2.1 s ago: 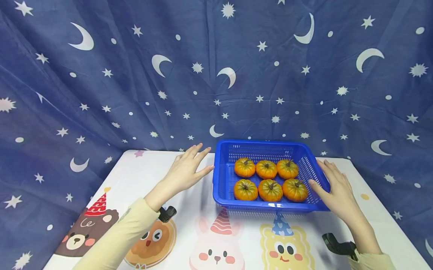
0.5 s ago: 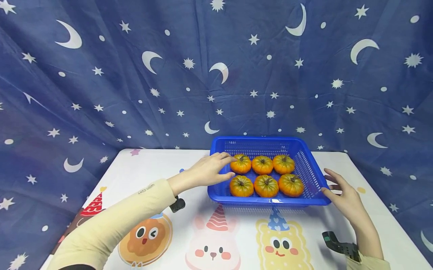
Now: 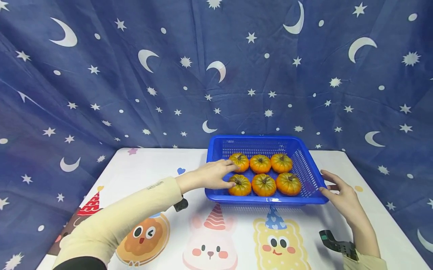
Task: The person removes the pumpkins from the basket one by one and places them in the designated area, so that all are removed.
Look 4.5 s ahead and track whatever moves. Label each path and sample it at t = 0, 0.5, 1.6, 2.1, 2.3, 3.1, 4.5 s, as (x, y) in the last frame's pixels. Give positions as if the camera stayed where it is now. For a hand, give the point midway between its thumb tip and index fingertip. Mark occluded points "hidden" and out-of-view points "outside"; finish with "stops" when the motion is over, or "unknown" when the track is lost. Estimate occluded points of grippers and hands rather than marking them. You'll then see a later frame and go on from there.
small orange pumpkin: (239, 186) (239, 186) (240, 186) (242, 183) (242, 181) (242, 174) (210, 155)
left hand: (237, 177) (241, 184) (240, 186) (242, 182) (243, 180) (243, 173) (211, 155)

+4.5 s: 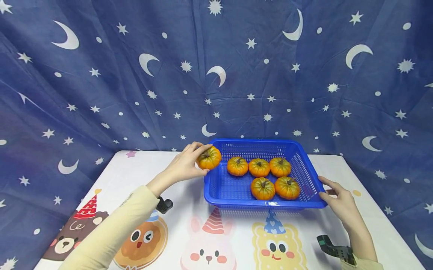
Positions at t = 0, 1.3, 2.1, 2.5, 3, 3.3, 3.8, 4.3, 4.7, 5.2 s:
small orange pumpkin: (209, 157) (193, 161) (192, 168) stops
left hand: (209, 158) (194, 160) (193, 167) (193, 168) (192, 167) (191, 165) (189, 159) (193, 155) (203, 151) (219, 147)

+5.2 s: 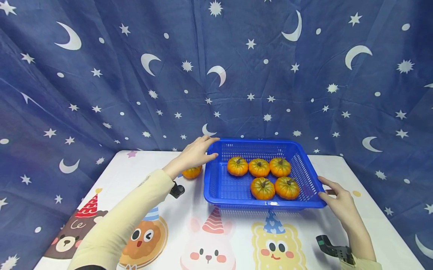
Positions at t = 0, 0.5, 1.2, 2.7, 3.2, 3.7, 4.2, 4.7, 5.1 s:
small orange pumpkin: (237, 167) (237, 167) (237, 167) (238, 167) (239, 167) (239, 167) (242, 161) (243, 155) (243, 152)
left hand: (219, 147) (232, 144) (244, 143) (241, 162) (240, 164) (240, 164) (243, 159) (244, 154) (243, 150)

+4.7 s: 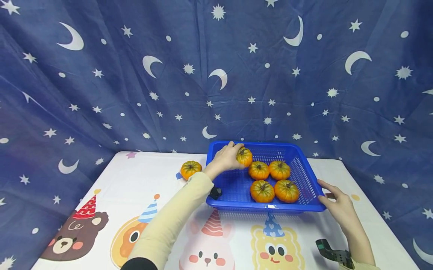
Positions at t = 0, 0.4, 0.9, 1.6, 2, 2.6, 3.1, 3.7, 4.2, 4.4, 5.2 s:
small orange pumpkin: (244, 157) (244, 154) (238, 153) (212, 150) (196, 153) (179, 158) (172, 161) (169, 166) (170, 168) stops
left hand: (244, 156) (244, 153) (239, 151) (213, 149) (197, 151) (181, 155) (172, 159) (169, 164) stops

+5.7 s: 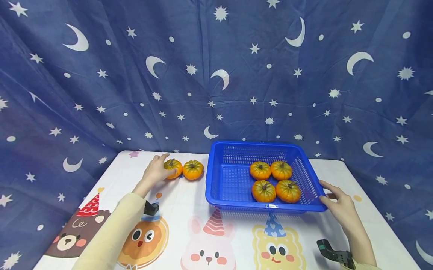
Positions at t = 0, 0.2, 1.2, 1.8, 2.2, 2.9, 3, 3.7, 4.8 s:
left hand: (172, 162) (172, 161) (191, 149) (215, 143) (230, 145) (252, 156) (255, 159) (267, 171) (267, 189)

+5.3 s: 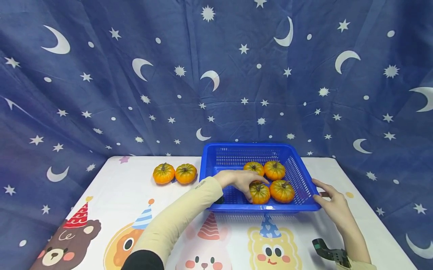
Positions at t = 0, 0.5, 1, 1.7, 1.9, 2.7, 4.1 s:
small orange pumpkin: (258, 194) (258, 193) (258, 191) (250, 181) (247, 178) (234, 172) (194, 164)
left hand: (260, 192) (258, 192) (258, 190) (250, 180) (248, 177) (236, 170) (196, 163)

